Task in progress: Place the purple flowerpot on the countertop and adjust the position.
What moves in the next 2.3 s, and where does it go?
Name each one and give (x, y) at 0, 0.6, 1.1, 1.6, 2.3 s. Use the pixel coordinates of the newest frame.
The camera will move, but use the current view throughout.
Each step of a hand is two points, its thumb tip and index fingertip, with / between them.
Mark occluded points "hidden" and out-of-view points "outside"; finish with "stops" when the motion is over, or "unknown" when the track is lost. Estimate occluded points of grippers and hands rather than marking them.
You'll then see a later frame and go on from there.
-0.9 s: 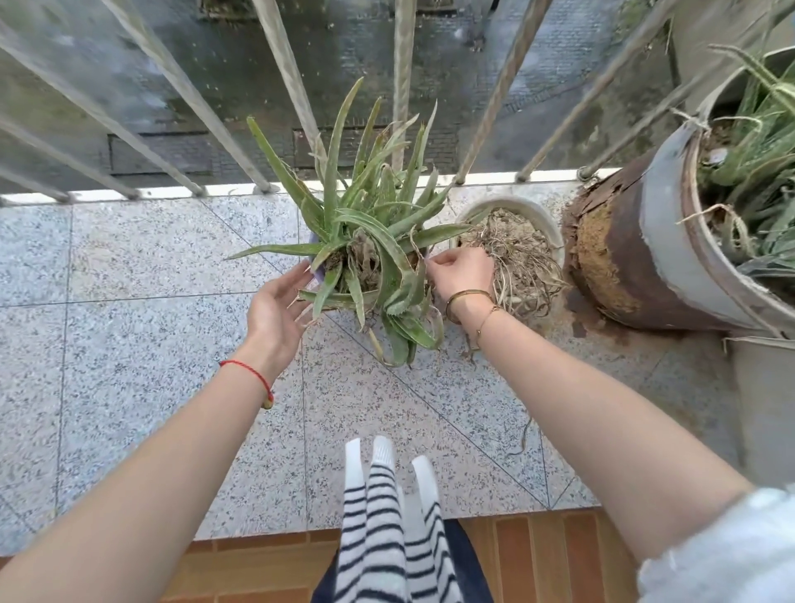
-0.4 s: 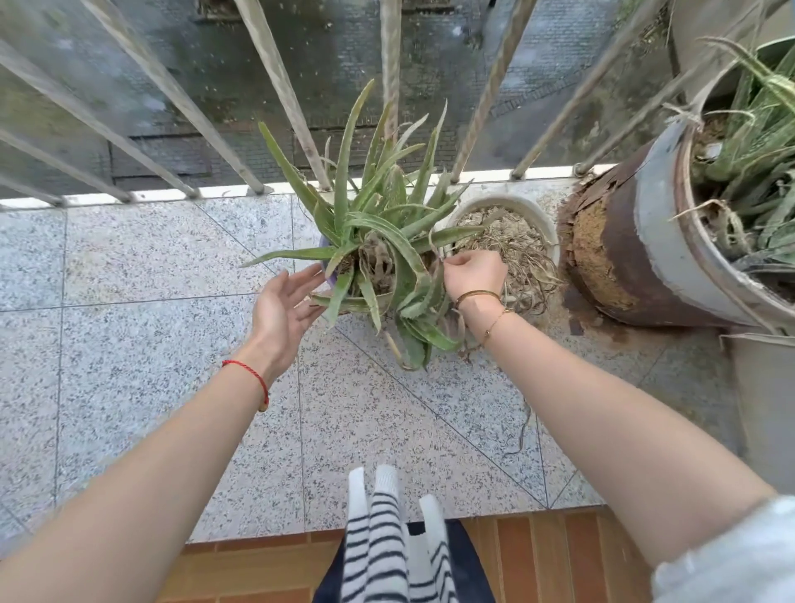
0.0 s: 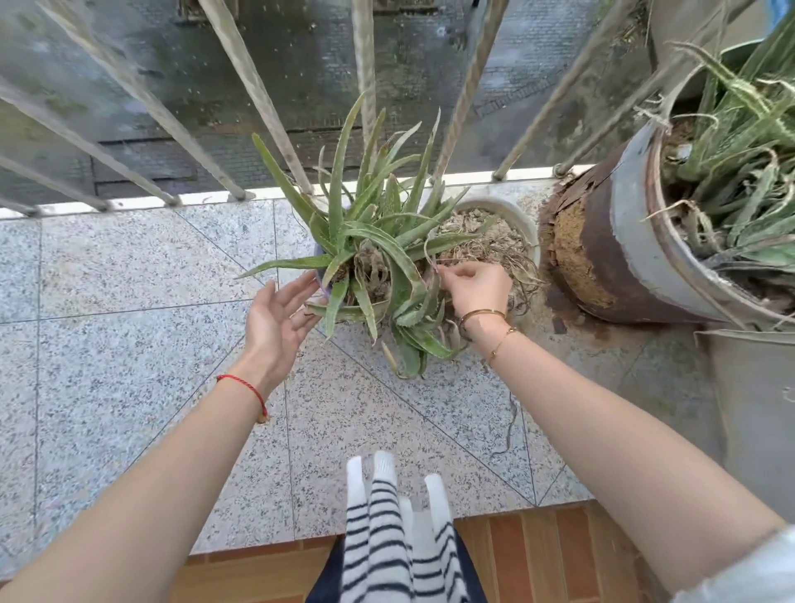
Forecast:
left hand: (275, 280)/(315, 276) (277, 289)/(321, 277) (285, 291)/(321, 280) (279, 281)/(316, 272) (251, 306)/(268, 292)
right hand: (440, 263)/(439, 277) (561, 243)/(527, 255) (558, 248)/(522, 258) (555, 250)/(529, 260) (555, 269)/(542, 268)

